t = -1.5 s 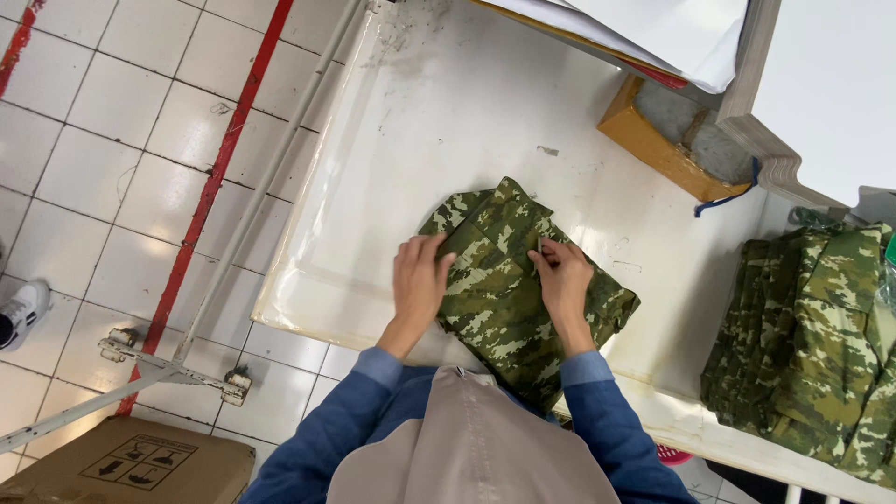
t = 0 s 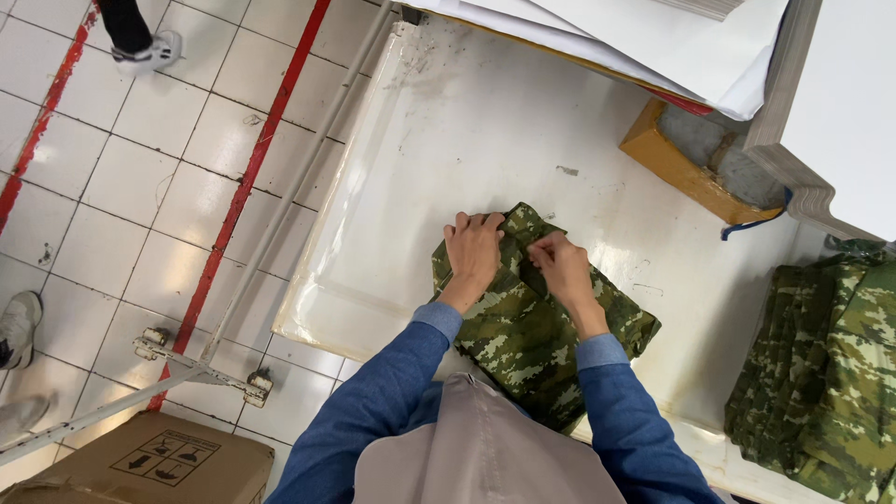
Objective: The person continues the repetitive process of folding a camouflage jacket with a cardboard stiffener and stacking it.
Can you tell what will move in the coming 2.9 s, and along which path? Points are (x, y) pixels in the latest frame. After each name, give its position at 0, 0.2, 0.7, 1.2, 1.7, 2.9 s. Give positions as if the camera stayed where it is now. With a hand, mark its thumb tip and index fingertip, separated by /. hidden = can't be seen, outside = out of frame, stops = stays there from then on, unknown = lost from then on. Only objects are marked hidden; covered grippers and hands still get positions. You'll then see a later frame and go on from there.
folded camouflage jacket: (539, 314) (537, 312) (537, 310) (535, 314) (574, 310) (736, 433)
left hand: (503, 237)/(500, 230) (498, 234)/(496, 230) (490, 237)/(482, 224) (490, 233)/(490, 232) (497, 207)/(494, 197) (712, 424)/(712, 377)
right hand: (531, 256)/(533, 256) (516, 242)/(513, 241) (501, 225)/(502, 218) (556, 255)/(556, 238) (607, 386)/(635, 392) (679, 496)/(682, 474)

